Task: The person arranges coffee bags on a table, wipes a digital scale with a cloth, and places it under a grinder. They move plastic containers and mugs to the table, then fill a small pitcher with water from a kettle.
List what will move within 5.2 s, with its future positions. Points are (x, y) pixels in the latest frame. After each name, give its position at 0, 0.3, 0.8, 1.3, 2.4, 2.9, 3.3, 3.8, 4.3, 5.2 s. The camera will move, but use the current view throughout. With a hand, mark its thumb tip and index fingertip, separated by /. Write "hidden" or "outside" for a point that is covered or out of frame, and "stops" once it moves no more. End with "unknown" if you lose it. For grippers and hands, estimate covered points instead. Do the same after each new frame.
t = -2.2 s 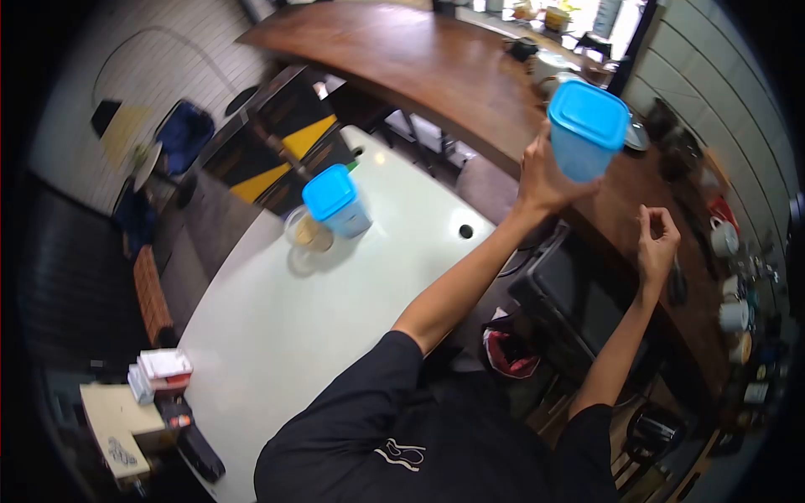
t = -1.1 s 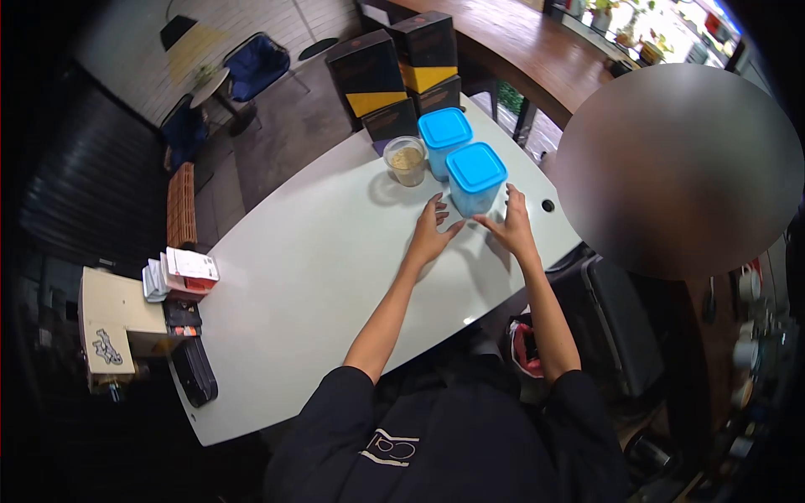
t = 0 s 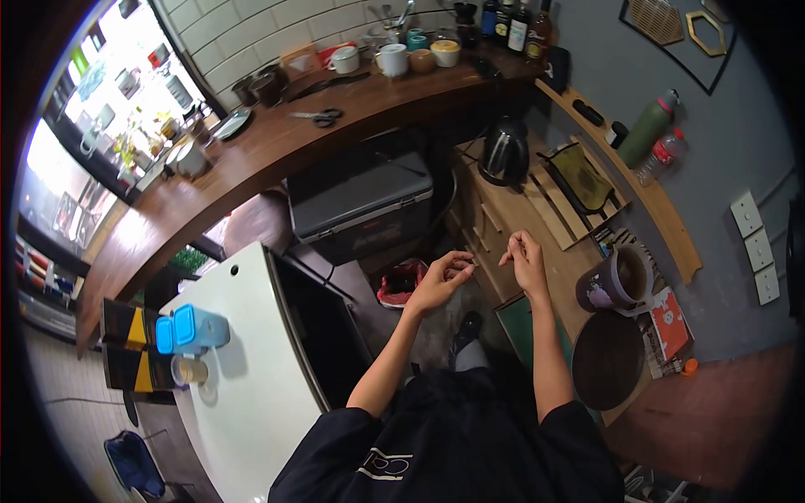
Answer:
white mug with gold trim: (394, 60) (394, 60) (394, 60) (391, 57) (267, 489) outside outside outside outside hidden
brown mug: (421, 60) (421, 60) (421, 60) (417, 60) (262, 396) outside outside outside outside hidden
left hand: (472, 266)/(473, 255) (500, 225)/(501, 216) (428, 73)/(400, 56) (406, 59)/(383, 44) (276, 477)/(254, 486) outside outside outside outside (281, 193)/(279, 188)
right hand: (511, 233)/(509, 242) (528, 207)/(527, 214) (467, 91)/(470, 85) (411, 68)/(420, 47) (269, 400)/(246, 385) outside outside outside outside (317, 157)/(318, 154)

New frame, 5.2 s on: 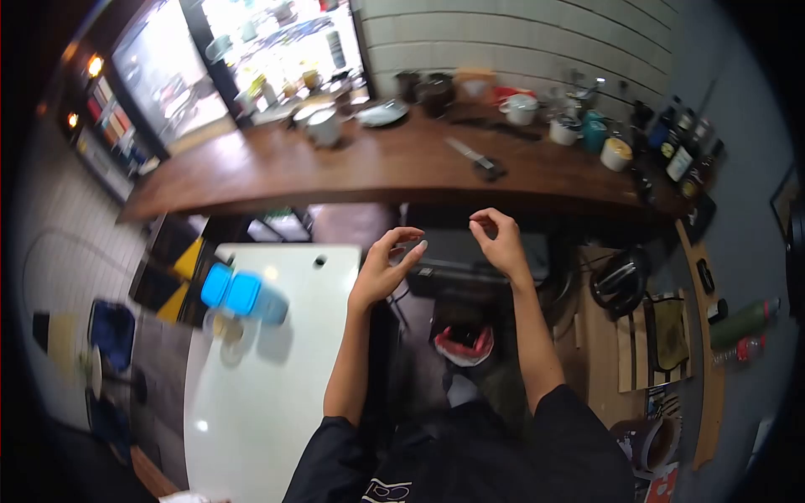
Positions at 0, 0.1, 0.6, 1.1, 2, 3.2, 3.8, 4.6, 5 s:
pale grey-green mug: (521, 109) (521, 109) (521, 109) (524, 109) (348, 182) outside outside stops
white mug with dark blue base: (565, 130) (565, 130) (565, 129) (562, 135) (497, 179) outside outside stops
left hand: (423, 244)/(421, 233) (473, 202)/(468, 191) (532, 121)/(517, 91) (526, 122)/(518, 90) (309, 196)/(322, 161) outside outside outside (297, 343)/(292, 332)
right hand: (473, 219)/(474, 215) (525, 192)/(526, 191) (562, 131)/(583, 117) (555, 134)/(580, 123) (512, 186)/(497, 154) outside outside outside/(238, 495) (343, 324)/(345, 314)

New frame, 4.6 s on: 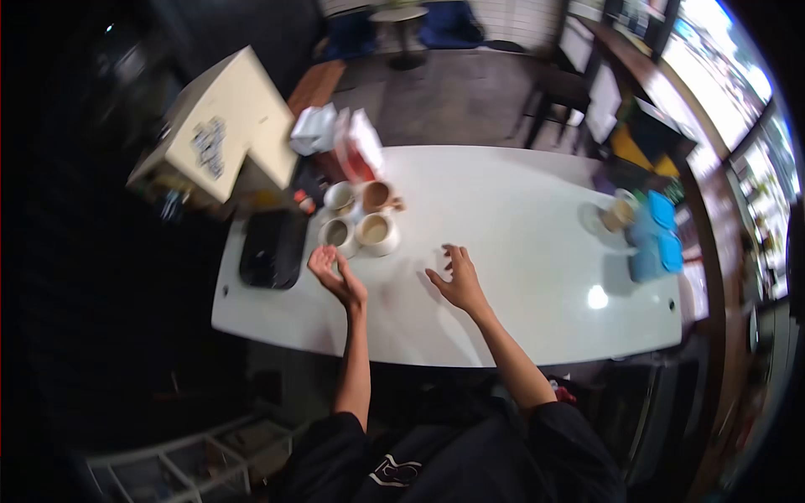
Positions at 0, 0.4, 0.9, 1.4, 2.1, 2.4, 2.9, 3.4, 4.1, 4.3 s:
teal cup: hidden hidden hidden hidden hidden (699, 395) (383, 315) (352, 287) (336, 278) (335, 275)
white mug with yellow base and interior: hidden hidden hidden hidden hidden (713, 414) (474, 296) (416, 273) (380, 272) (375, 275)
left hand: (339, 249)/(321, 244) (677, 347)/(680, 338) unknown
right hand: (428, 269)/(448, 241) (677, 374)/(680, 372) unknown

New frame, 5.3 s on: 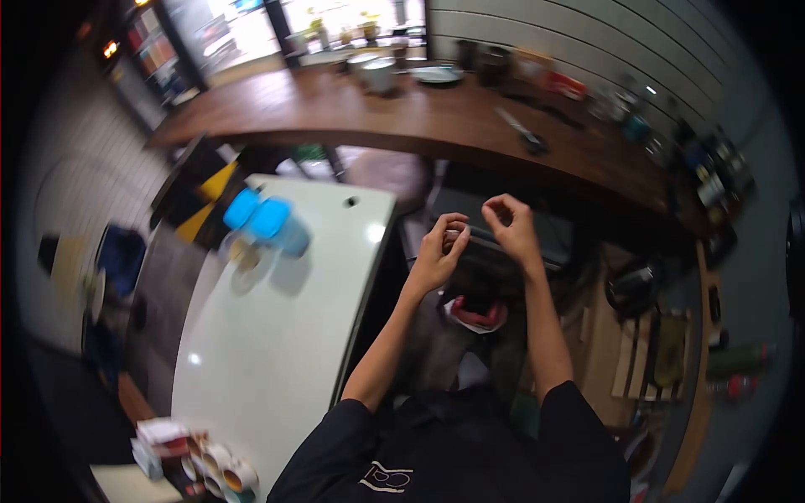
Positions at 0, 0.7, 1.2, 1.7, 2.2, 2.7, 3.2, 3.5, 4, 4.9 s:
teal cup: (635, 128) (639, 124) (632, 127) (649, 138) (335, 295) (249, 453) (232, 437) (229, 439) stops
clear glass coffee server: (662, 145) (662, 145) (659, 149) (678, 149) (370, 194) (232, 411) (217, 407) stops
left hand: (467, 231)/(464, 217) (645, 139)/(652, 123) (637, 138)/(646, 119) (658, 138)/(638, 119) (339, 326)/(328, 278) (253, 442)/(238, 457) (235, 425)/(224, 443) (233, 425)/(223, 444) (250, 422)/(248, 441) (559, 160)/(555, 152)
right hand: (485, 205)/(488, 204) (665, 153)/(672, 153) (662, 158)/(663, 160) (684, 162)/(681, 165) (415, 179)/(421, 194) (236, 397)/(249, 401) (221, 399)/(233, 401) (219, 401)/(231, 403) (228, 374)/(231, 365) (607, 152)/(605, 156)

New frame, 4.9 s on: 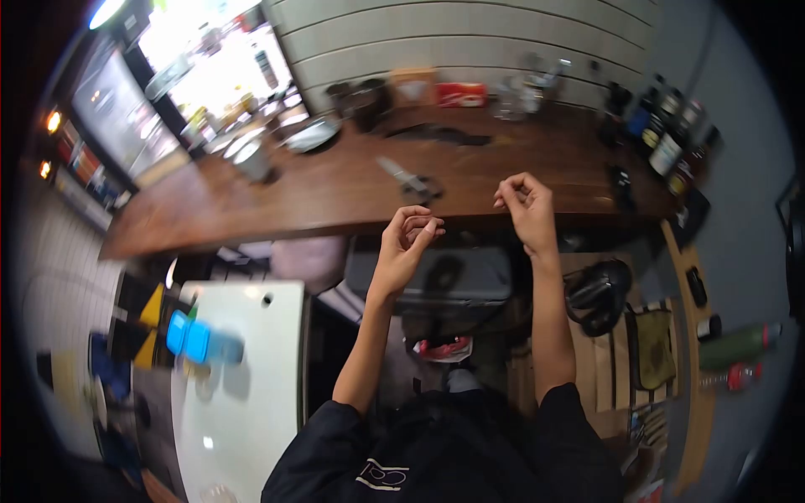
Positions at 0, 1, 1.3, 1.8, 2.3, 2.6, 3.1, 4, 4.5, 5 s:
small black gooseneck pitcher: (611, 130) (606, 124) (545, 112) (260, 353) (235, 392) stops
white mug with gold trim: (240, 154) (240, 154) (240, 154) (240, 154) (240, 154) (240, 154) (240, 154) (240, 152) (99, 263) outside
white mug with gold trim: (253, 161) (253, 161) (253, 161) (253, 161) (253, 161) (253, 161) (253, 161) (272, 168) (177, 151) (156, 457)
left hand: (433, 220)/(431, 208) (501, 181)/(502, 172) (446, 215)/(448, 203) (267, 398)/(267, 390) (255, 425)/(254, 418) (238, 376)/(239, 367) (217, 187)/(217, 184) (245, 150)/(226, 142) (79, 279)/(97, 280) outside
right hand: (502, 181)/(501, 187) (610, 132)/(620, 110) (565, 131)/(568, 93) (276, 360)/(252, 335) (248, 406)/(224, 379) (246, 361)/(240, 346) (245, 170)/(253, 143) (270, 173)/(270, 146) (185, 139)/(173, 154) (159, 460)/(153, 452)

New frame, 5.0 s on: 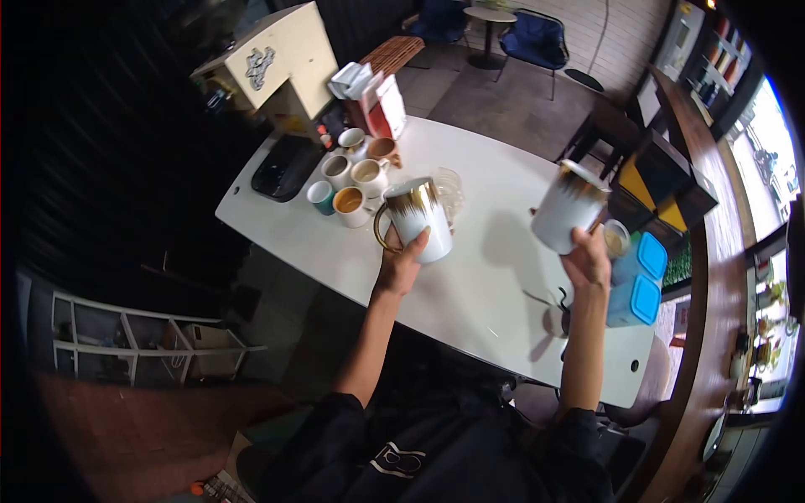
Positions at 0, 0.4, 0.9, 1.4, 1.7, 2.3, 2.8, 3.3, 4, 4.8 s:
white mug with gold trim: (419, 221) (380, 235) (384, 231) (387, 229) (387, 224) (388, 219) (402, 227) (402, 227) hidden hidden
white mug with gold trim: (570, 207) (473, 170) (424, 138) (410, 164) (406, 168) (408, 166) (408, 166) hidden hidden hidden
small white cup: (744, 368) (744, 368) (744, 368) (744, 368) (744, 368) (744, 368) (744, 368) (741, 371) (737, 375) (734, 382)
left hand: (427, 230)/(426, 201) (397, 248)/(375, 219) (394, 245)/(376, 221) (401, 245)/(384, 220) (401, 238)/(381, 218) (405, 234)/(379, 213) (616, 248)/(617, 211) (751, 356)/(753, 353) (742, 336)/(747, 327) (746, 336)/(744, 324)
right hand: (578, 230)/(567, 188) (468, 181)/(486, 150) (423, 154)/(426, 123) (419, 180)/(409, 149) (414, 183)/(404, 153) (469, 149)/(469, 129) (695, 256)/(698, 244) (737, 360)/(744, 353) (733, 356)/(735, 356) (734, 383)/(735, 382)

